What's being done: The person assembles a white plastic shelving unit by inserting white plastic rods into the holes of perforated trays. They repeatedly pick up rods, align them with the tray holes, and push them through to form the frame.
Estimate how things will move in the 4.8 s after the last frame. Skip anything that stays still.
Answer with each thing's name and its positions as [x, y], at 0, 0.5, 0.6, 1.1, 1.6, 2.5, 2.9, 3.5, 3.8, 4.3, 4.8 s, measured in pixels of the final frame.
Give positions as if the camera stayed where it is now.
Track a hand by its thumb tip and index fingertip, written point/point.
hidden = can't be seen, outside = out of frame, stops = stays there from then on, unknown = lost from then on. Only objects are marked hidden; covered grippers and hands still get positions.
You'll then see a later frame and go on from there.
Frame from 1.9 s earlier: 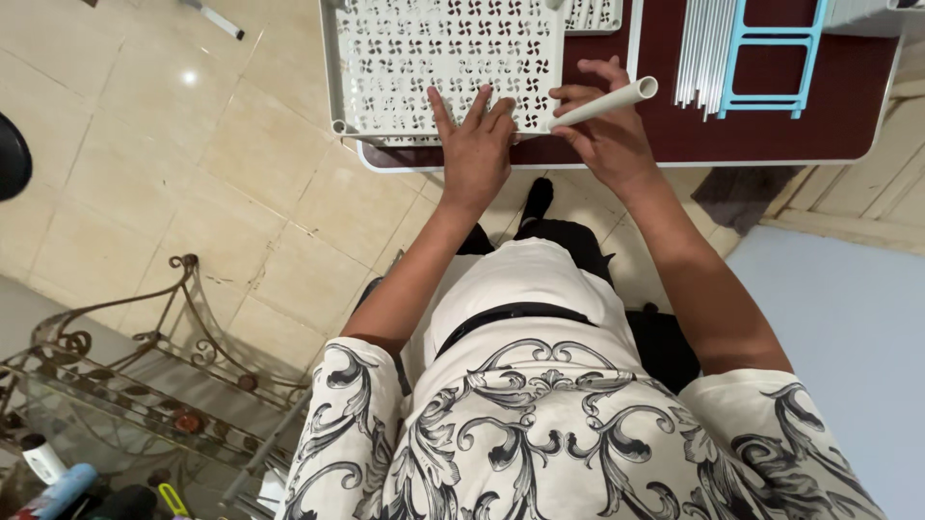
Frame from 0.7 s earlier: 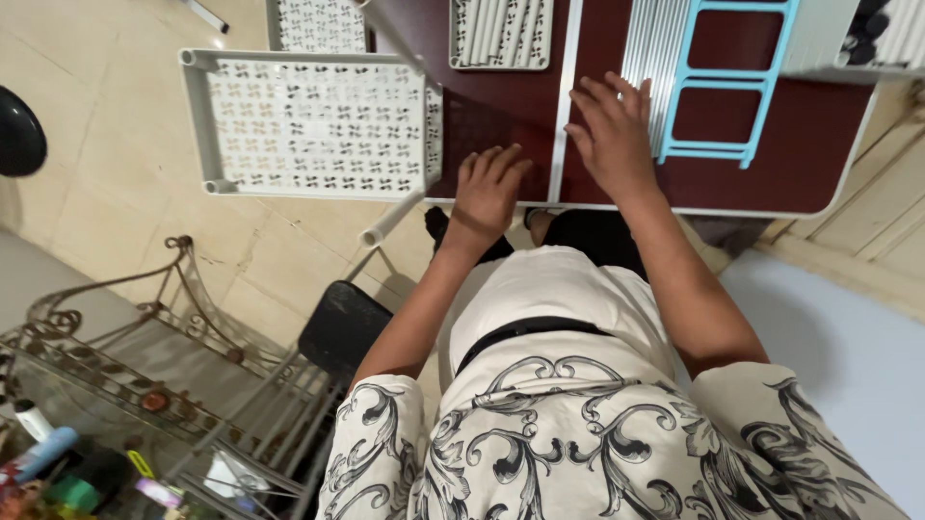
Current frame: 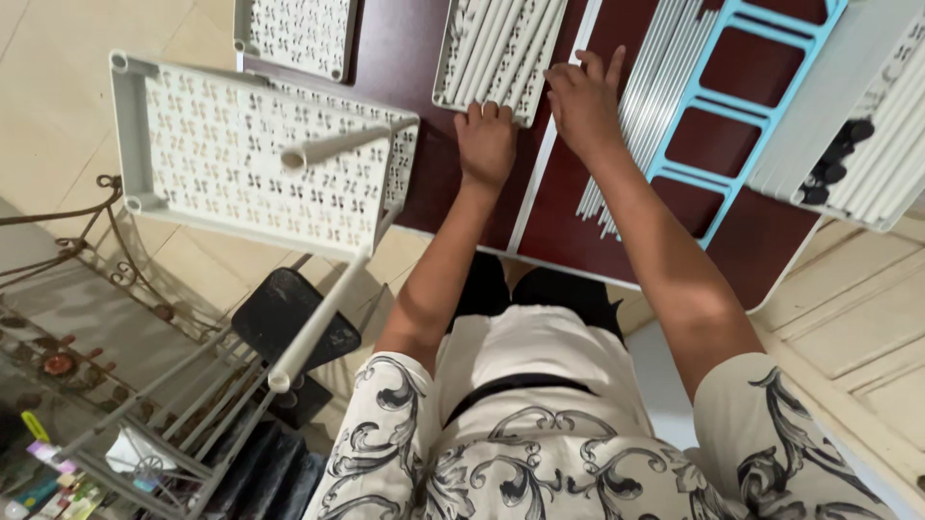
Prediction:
white perforated tray shelf with posts: [263, 159] [263, 159] [263, 159] [263, 159] [263, 159] [263, 159] [263, 159] [263, 159] [263, 159] [234, 295] [251, 307]
white plastic rod: [541, 58] [557, 55] [559, 56] [553, 81] [519, 193] [368, 452] [204, 446] [119, 446] [101, 377] [124, 312] [142, 297]
left hand: [513, 123]/[505, 118] [526, 123]/[519, 122] [530, 127]/[520, 126] [504, 155]/[492, 148] [456, 252]/[445, 241] [272, 446]/[263, 432] [126, 431]/[104, 430] [49, 409]/[22, 403] [25, 331]/outside [111, 271]/[97, 212] [142, 290]/[132, 228]
right hand: [551, 97]/[546, 76] [559, 90]/[542, 75] [559, 91]/[542, 79] [548, 111]/[533, 89] [512, 195]/[541, 176] [429, 434]/[433, 414] [299, 436]/[301, 422] [105, 426]/[90, 414] [76, 357]/[51, 345] [93, 293]/[73, 276] [109, 290]/[122, 294]

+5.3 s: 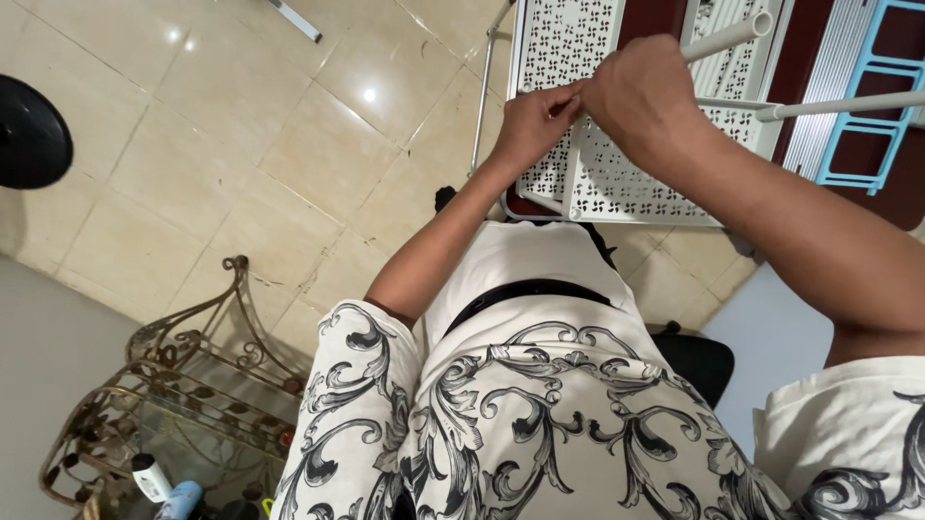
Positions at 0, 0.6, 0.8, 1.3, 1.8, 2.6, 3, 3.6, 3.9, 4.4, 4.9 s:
white plastic rod: [668, 59] [671, 65] [668, 62] [651, 70] [647, 73] [633, 84] [632, 87] [630, 89] [624, 93] [624, 90] [610, 94]
left hand: [582, 109]/[589, 77] [597, 105]/[593, 84] [596, 101]/[594, 80] [587, 107]/[586, 82] [584, 112]/[585, 85] [567, 126]/[565, 90] [572, 129]/[572, 88] [574, 135]/[576, 93] [576, 130]/[578, 94] [571, 135]/[574, 91] [566, 135]/[571, 94]
right hand: [623, 101]/[626, 104] [637, 128]/[648, 116] [625, 113]/[644, 51] [627, 84]/[620, 72] [611, 86]/[618, 64] [610, 91]/[605, 87] [604, 105]/[606, 83] [595, 113]/[595, 85] [603, 99]/[594, 93] [591, 98]/[591, 95] [591, 106]/[590, 94]

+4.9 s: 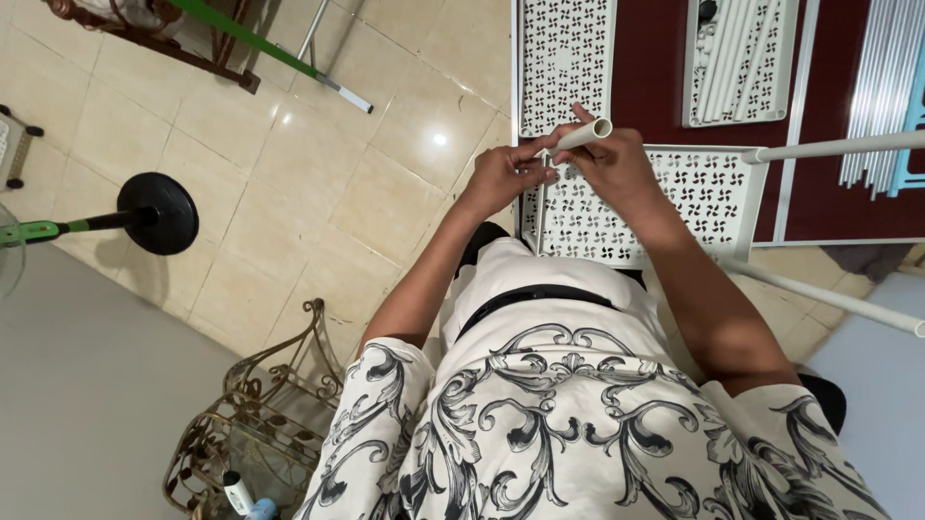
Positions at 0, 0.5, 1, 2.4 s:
white perforated tray shelf with posts: [647, 205] [644, 195] [643, 196] [730, 172]
white plastic rod: [574, 140] [568, 131] [563, 135] [634, 106]
left hand: [552, 177]/[553, 139] [545, 172]/[553, 125] [545, 172]/[552, 131] [619, 141]/[619, 111]
right hand: [559, 152]/[556, 142] [549, 149]/[549, 141] [551, 144]/[551, 137] [798, 101]/[771, 93]

